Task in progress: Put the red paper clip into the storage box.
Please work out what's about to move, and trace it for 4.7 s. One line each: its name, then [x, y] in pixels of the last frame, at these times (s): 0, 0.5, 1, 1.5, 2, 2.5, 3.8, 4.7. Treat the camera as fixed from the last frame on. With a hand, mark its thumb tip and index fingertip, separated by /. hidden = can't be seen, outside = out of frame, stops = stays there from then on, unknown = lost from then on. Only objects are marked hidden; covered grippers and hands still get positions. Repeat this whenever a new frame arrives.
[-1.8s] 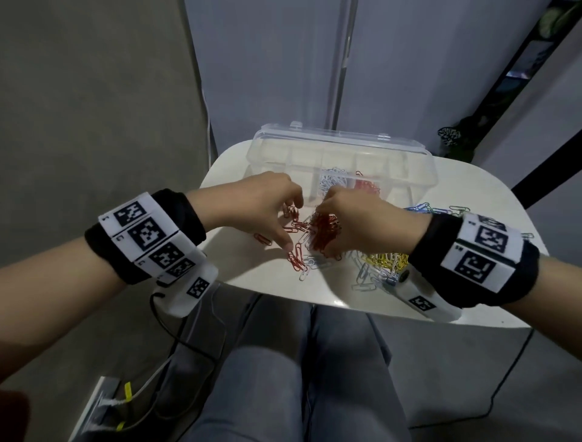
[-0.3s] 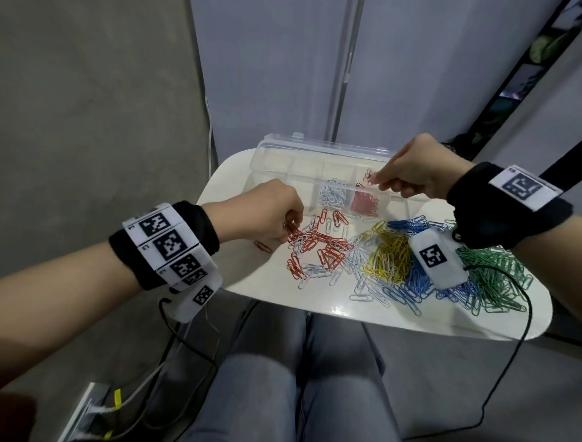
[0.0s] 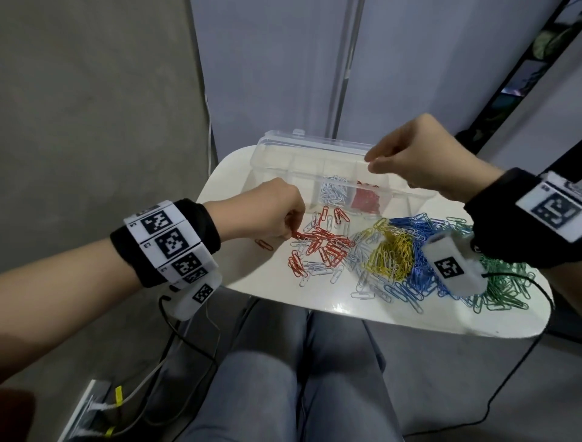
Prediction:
red paper clip: [298, 236] [299, 220] [296, 218] [311, 205] [324, 197] [365, 170] hidden hidden
small bunch of red paper clips: hidden [319, 236] [310, 232] [383, 158] hidden hidden hidden hidden
red paper clip: [265, 244] [265, 244] [265, 244] [265, 244] [265, 244] [265, 244] [262, 236] [275, 235]
red paper clip: hidden hidden hidden hidden hidden hidden [341, 228] [385, 157]
left hand: [291, 234]/[294, 230] [289, 222]/[289, 221] [287, 220]/[287, 218] [303, 213]/[301, 212] [317, 206]/[315, 204] [315, 222]/[312, 200] [270, 223]/[270, 224] [264, 236]/[267, 233]
right hand: [371, 165]/[370, 160] [315, 248]/[331, 239] [323, 228]/[319, 234] [378, 162]/[383, 163] [343, 182]/[341, 169] [370, 169]/[370, 164] [349, 234]/[347, 235] [377, 164]/[387, 169]

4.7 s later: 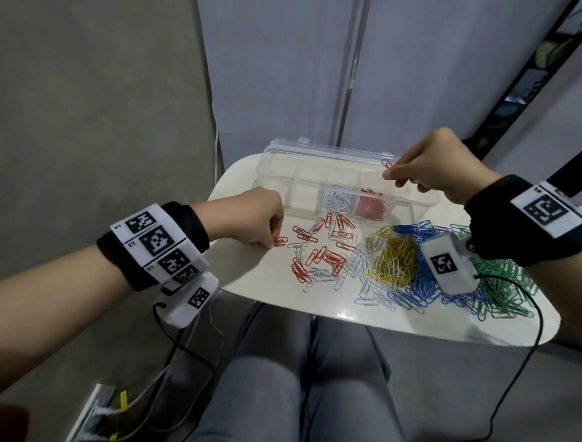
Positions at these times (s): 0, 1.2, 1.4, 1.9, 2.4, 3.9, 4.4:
red paper clip: [280, 242] [349, 187] [386, 166] hidden hidden hidden hidden
small bunch of red paper clips: [305, 234] [305, 234] [305, 234] [309, 237] [304, 235] [317, 237] [318, 238]
left hand: [270, 242]/[272, 239] [343, 206]/[338, 173] [313, 231]/[315, 215] [302, 236]/[303, 233] [298, 234]/[297, 233] [318, 238]/[331, 230] [315, 239]/[316, 239]
right hand: [380, 173]/[390, 177] [352, 183]/[354, 183] [385, 162]/[389, 163] [347, 210]/[346, 207] [336, 239]/[317, 226] [347, 233]/[349, 239] [342, 236]/[344, 224]

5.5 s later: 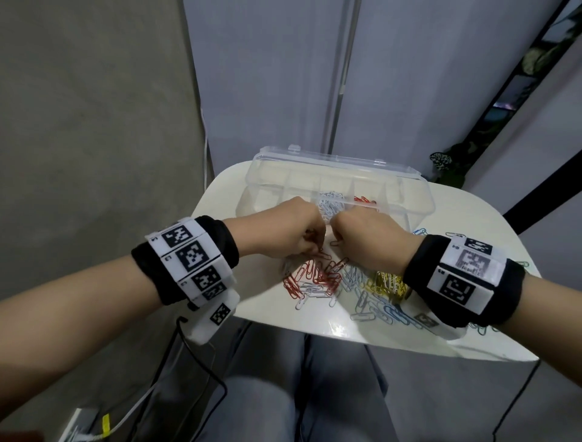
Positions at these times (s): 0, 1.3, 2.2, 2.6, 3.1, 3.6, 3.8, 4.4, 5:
bunch of red paper clips: [327, 275] [327, 275] [327, 275] [326, 267] [340, 238] [380, 179] hidden hidden hidden
red paper clip: hidden hidden hidden hidden hidden hidden hidden [304, 264] [312, 237]
left hand: [315, 247]/[318, 248] [332, 246]/[330, 212] [307, 266]/[326, 250] [298, 260]/[311, 250] [301, 262]/[312, 252] [305, 272]/[309, 251] [304, 274]/[317, 250] [303, 264]/[309, 256] [305, 237]/[305, 237]
right hand: [338, 236]/[343, 238] [336, 227]/[336, 228] [338, 257]/[324, 250] [324, 282]/[306, 271] [340, 238]/[336, 233] [379, 175]/[382, 173] [371, 184]/[379, 178] [321, 270]/[309, 261] [329, 243]/[329, 245]

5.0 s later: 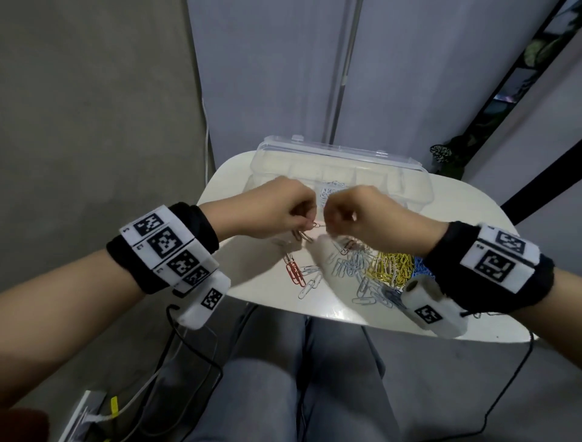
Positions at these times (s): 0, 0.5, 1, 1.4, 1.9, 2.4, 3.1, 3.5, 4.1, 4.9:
red paper clip: [316, 225] [335, 217] [346, 205] hidden hidden hidden hidden hidden hidden hidden
small bunch of red paper clips: [295, 272] [295, 272] [295, 272] [297, 273] [305, 270] [314, 263] [317, 250] [316, 263] [324, 234] hidden
red paper clip: [346, 248] [346, 248] [346, 248] [346, 248] [346, 248] [351, 249] [350, 250] [349, 251] [346, 252] [381, 192]
left hand: [309, 225]/[309, 224] [328, 220]/[334, 179] [335, 214]/[335, 175] [295, 278]/[308, 259] [298, 270]/[297, 263] [305, 264]/[300, 262] [309, 254]/[308, 251] [307, 263]/[308, 261] [311, 235]/[310, 233] [374, 166]/[368, 157]
right hand: [332, 231]/[332, 232] [339, 219]/[342, 220] [346, 206]/[354, 205] [377, 177]/[384, 170] [361, 233]/[349, 237] [358, 246]/[358, 249] [356, 244]/[353, 250] [352, 246]/[352, 252] [352, 245]/[352, 247] [385, 194]/[380, 195]

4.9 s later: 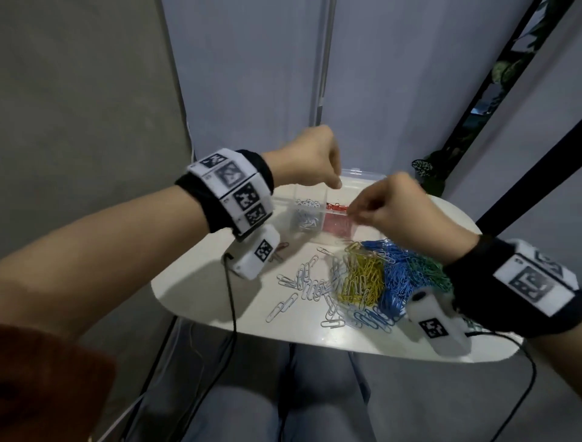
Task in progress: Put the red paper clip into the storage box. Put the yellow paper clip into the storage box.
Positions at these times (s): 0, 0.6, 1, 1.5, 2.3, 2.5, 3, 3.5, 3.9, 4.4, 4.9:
red paper clip: hidden [269, 253] [267, 252] [267, 240] [351, 182] hidden hidden hidden hidden hidden hidden
red paper clip: [282, 246] [282, 246] [276, 247] [280, 235] [353, 169] hidden hidden hidden hidden hidden hidden
bunch of yellow paper clips: [360, 276] [360, 276] [360, 276] [360, 276] [360, 276] [360, 276] [360, 276] [356, 281] [354, 258] [377, 235] [376, 248]
left hand: [341, 186]/[336, 177] [269, 248]/[276, 237] [267, 255]/[263, 249] [261, 243]/[259, 243] [328, 220]/[319, 210] [313, 253]/[305, 230] [349, 292]/[352, 248] [353, 286]/[351, 260] [347, 272]/[339, 251] [353, 258]/[341, 249] [367, 256]/[358, 264]
right hand: [351, 214]/[346, 214] [290, 229]/[281, 230] [272, 248]/[284, 240] [281, 246]/[288, 246] [353, 181]/[364, 181] [345, 196]/[355, 189] [376, 289]/[360, 253] [360, 280]/[349, 270] [358, 262]/[356, 257] [376, 241]/[373, 241] [370, 250]/[368, 250]

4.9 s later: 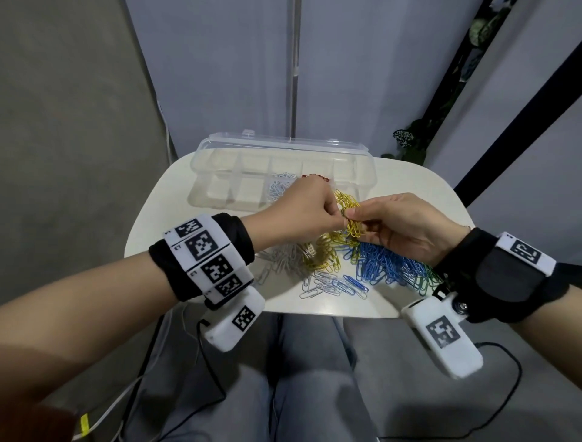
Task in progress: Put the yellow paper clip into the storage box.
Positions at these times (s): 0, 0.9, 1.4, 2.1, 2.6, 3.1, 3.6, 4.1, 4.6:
bunch of yellow paper clips: [349, 213] [369, 144] [353, 158] [342, 199] [342, 199] [342, 199] [342, 199] [342, 199] hidden
yellow paper clip: hidden hidden hidden [317, 199] [317, 199] [316, 200] [333, 157] hidden hidden
left hand: [343, 223]/[334, 232] [323, 231]/[317, 230] [316, 232]/[311, 231] [311, 213]/[304, 212] [295, 201]/[284, 201] [284, 200]/[271, 200] [294, 208]/[284, 205] [316, 254]/[334, 228] [306, 244]/[310, 229]
right hand: [344, 216]/[344, 217] [366, 149]/[370, 149] [350, 165]/[359, 162] [351, 162]/[355, 153] [314, 180]/[310, 179] [308, 200]/[316, 191] [333, 148]/[336, 148] [340, 209]/[337, 196] [318, 251]/[334, 237]

